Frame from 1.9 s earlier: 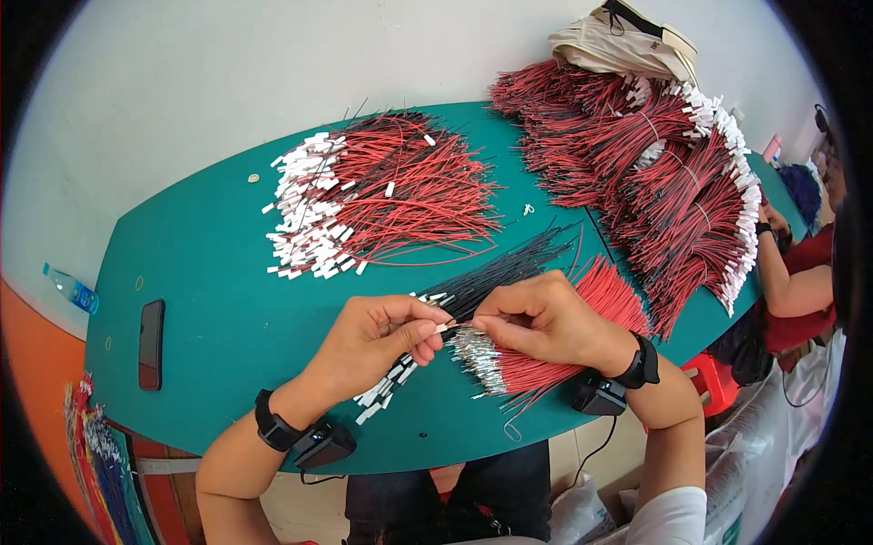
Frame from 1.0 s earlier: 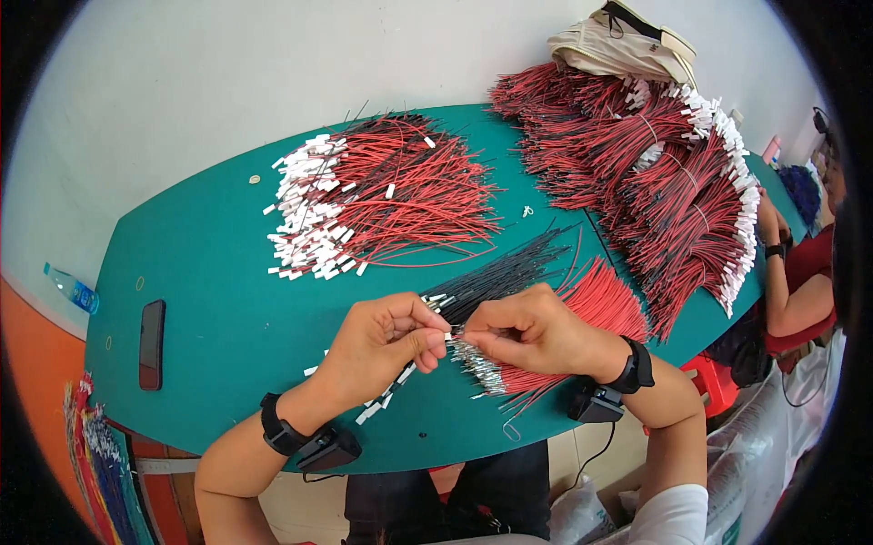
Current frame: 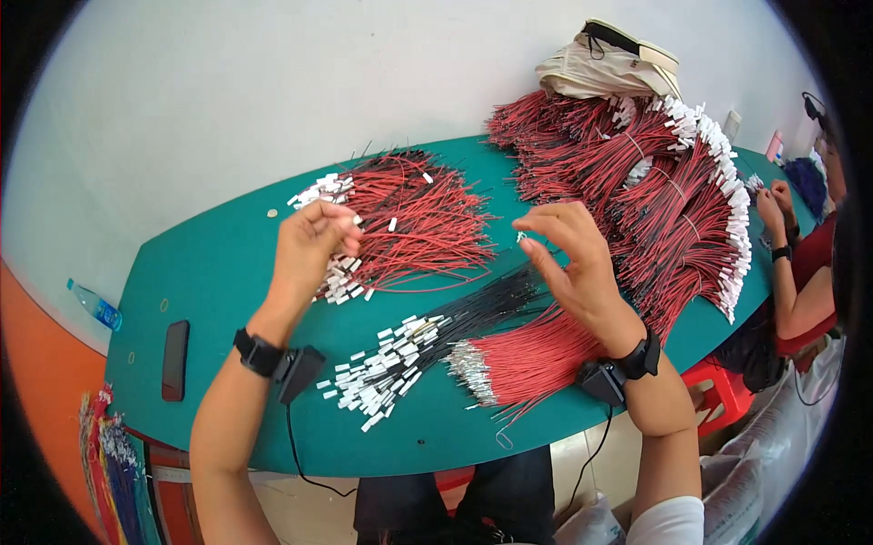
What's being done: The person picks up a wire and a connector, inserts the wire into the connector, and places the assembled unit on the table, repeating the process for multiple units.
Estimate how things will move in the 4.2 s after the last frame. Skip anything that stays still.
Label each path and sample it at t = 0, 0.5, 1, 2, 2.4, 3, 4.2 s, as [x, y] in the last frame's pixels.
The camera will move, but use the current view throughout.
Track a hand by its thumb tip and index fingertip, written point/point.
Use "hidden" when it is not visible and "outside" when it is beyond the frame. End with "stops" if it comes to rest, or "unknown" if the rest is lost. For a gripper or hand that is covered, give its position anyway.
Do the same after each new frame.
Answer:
red and black lead with white connector: [393, 225] [492, 224] hidden hidden hidden hidden hidden
red and black lead with white connector: [427, 177] [427, 177] [427, 177] [523, 141] [401, 189] hidden hidden
left hand: [351, 219]/[355, 219] [481, 221]/[458, 217] [479, 221]/[459, 213] [512, 142]/[519, 139] [398, 196]/[386, 184] [348, 249]/[328, 251] [336, 273]/[336, 257]
right hand: [526, 248]/[522, 234] [655, 275]/[657, 263] [688, 290]/[692, 279] [641, 259]/[643, 252] [665, 324]/[667, 318] [616, 340]/[616, 333] unknown

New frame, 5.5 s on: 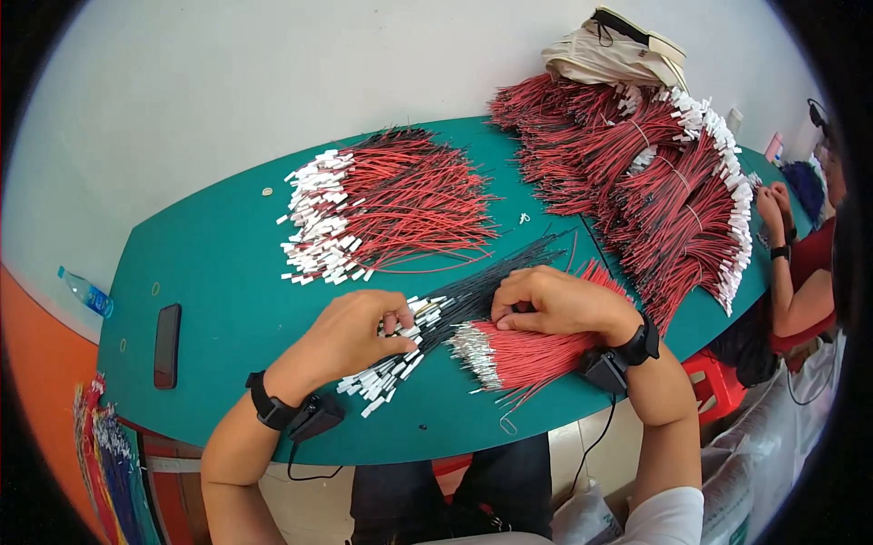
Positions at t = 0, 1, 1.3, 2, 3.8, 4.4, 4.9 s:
black wire with white connector: [409, 334] [367, 288] [364, 290] [376, 290] [397, 300] [397, 164] hidden
red wire with metal terminal: hidden [403, 283] [387, 298] [396, 288] [405, 300] [473, 139] hidden
left hand: [409, 349]/[401, 329] [362, 290]/[366, 285] [359, 293]/[364, 287] [372, 292]/[378, 287] [392, 303]/[397, 297] [389, 170]/[387, 166] [440, 272]/[439, 263]
right hand: [503, 329]/[502, 322] [405, 287]/[395, 279] [396, 302]/[384, 292] [406, 294]/[406, 290] [413, 306]/[412, 302] [586, 229]/[584, 212] [568, 298]/[566, 292]

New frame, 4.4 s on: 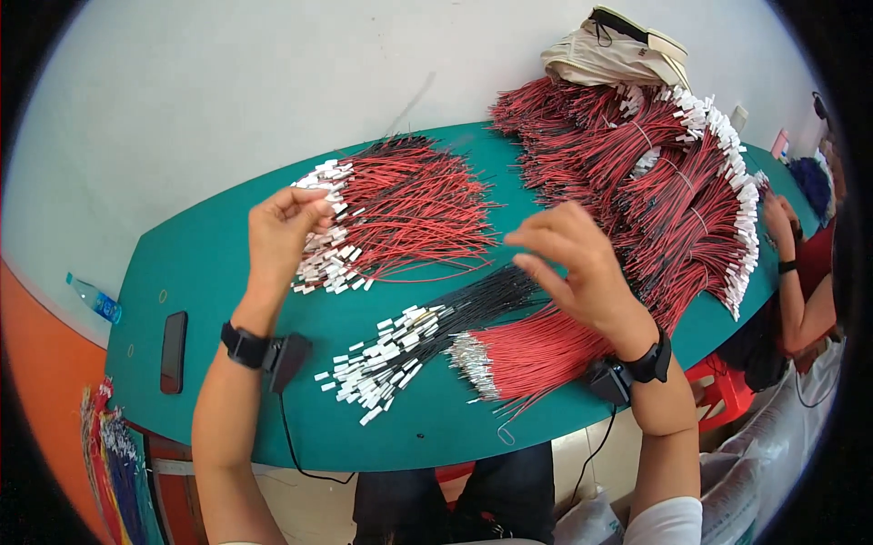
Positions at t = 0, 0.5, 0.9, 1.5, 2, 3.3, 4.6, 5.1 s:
black wire with white connector: hidden hidden [356, 315] [329, 287] [339, 315] hidden [346, 328] [352, 320]
red wire with metal terminal: hidden hidden hidden [393, 303] [363, 311] [348, 320] [350, 326] [361, 321]
left hand: [324, 206]/[325, 201] [386, 300]/[385, 290] [355, 317]/[351, 308] [324, 291]/[327, 283] [335, 319]/[339, 315] unknown
right hand: [521, 259]/[516, 240] [515, 327]/[513, 321] [462, 327]/[461, 320] [404, 308]/[406, 300] [371, 311]/[375, 307] [359, 326]/[360, 317] [360, 334]/[361, 326] [367, 328]/[365, 321]

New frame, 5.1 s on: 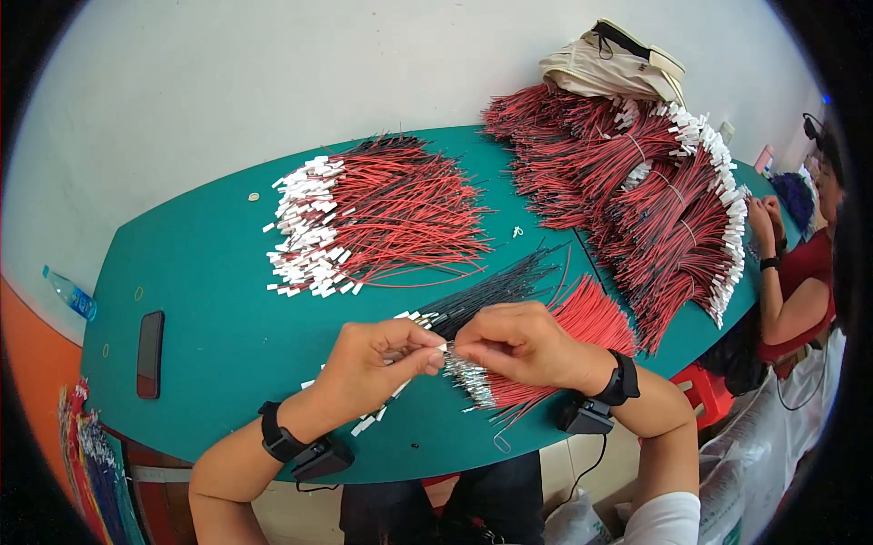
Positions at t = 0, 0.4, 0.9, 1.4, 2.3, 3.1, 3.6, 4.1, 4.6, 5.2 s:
black wire with white connector: [442, 347] [360, 197] hidden hidden hidden hidden hidden hidden hidden hidden
red wire with metal terminal: [453, 349] [454, 152] hidden hidden hidden hidden hidden hidden hidden hidden
black wire with white connector: hidden hidden [467, 310] [449, 307] [462, 322] [461, 327] [454, 328] [454, 332] [466, 338] [388, 235]
red wire with metal terminal: hidden hidden hidden [525, 328] [492, 318] [487, 323] [478, 325] [475, 328] [475, 337] [488, 235]
left hand: [432, 355]/[440, 350] [353, 212]/[349, 192] [461, 316]/[457, 304] [447, 316]/[443, 308] [457, 326]/[462, 317] [457, 330]/[461, 321] [447, 333]/[452, 323] [449, 339]/[453, 329] [458, 346]/[464, 335] [380, 243]/[383, 230]
right hand: [466, 358]/[466, 349] [575, 272]/[575, 254] [558, 344]/[560, 334] [542, 336]/[542, 330] [507, 324]/[509, 316] [503, 330]/[504, 321] [494, 333]/[495, 324] [491, 333]/[492, 325] [488, 342]/[482, 339] [573, 249]/[574, 240]

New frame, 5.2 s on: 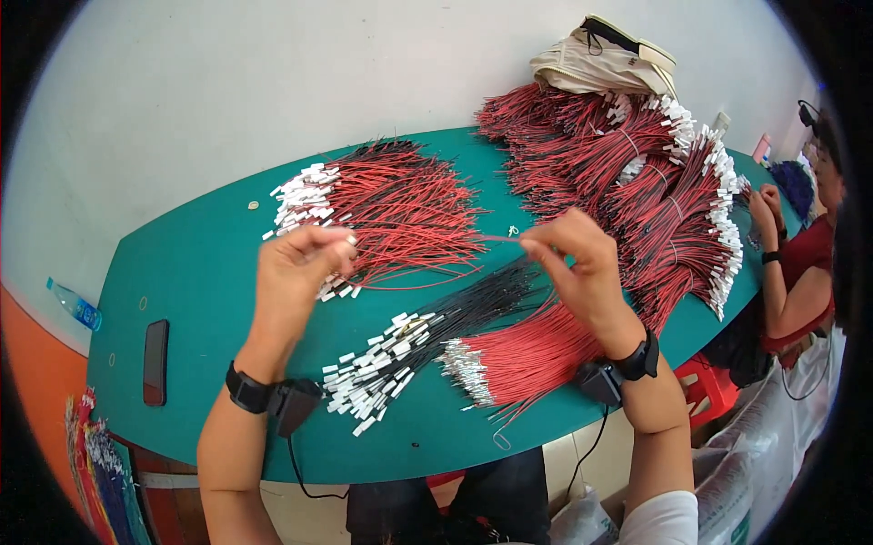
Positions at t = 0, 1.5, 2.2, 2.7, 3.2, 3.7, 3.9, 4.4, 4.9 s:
black wire with white connector: hidden [414, 315] [439, 330] [437, 331] [435, 332] [442, 334] [447, 337] [456, 330] hidden
left hand: [347, 248]/[351, 236] [409, 318]/[410, 310] [435, 335]/[441, 324] unknown
right hand: [529, 246]/[529, 237] [481, 327]/[481, 321] [478, 328]/[483, 322] [474, 333]/[477, 325] [472, 333]/[474, 329] [470, 334]/[472, 330] [467, 340]/[467, 336] [476, 332]/[474, 326] [510, 331]/[506, 320]

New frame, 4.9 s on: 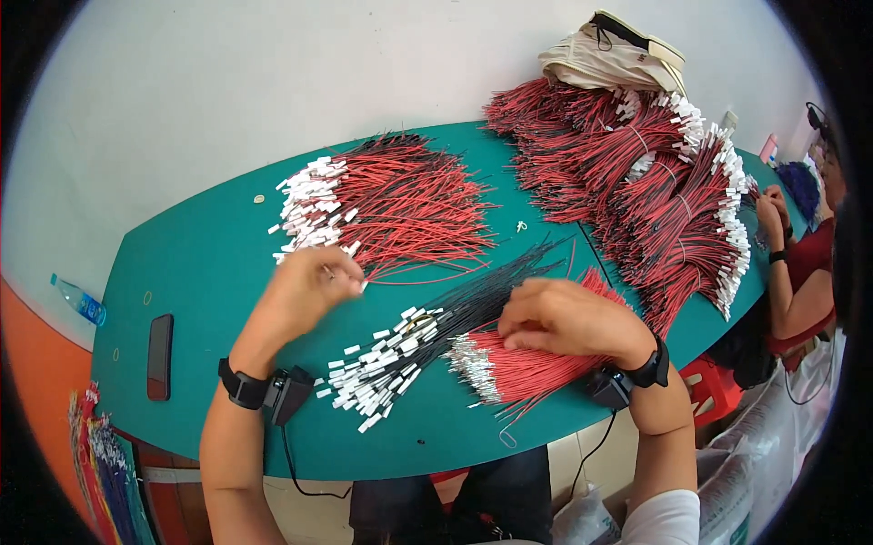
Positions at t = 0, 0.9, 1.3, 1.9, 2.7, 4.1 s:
black wire with white connector: hidden [381, 328] [381, 298] [435, 320] [459, 331] [453, 327]
left hand: [346, 269]/[343, 259] [371, 329]/[374, 328] [375, 300]/[386, 292] [424, 315]/[430, 306] [451, 327]/[459, 328] [443, 320]/[449, 327]
right hand: [516, 336]/[511, 325] [491, 334]/[493, 331] [488, 325]/[487, 325] [484, 328]/[486, 322] [491, 338]/[493, 330] [486, 331]/[486, 327]

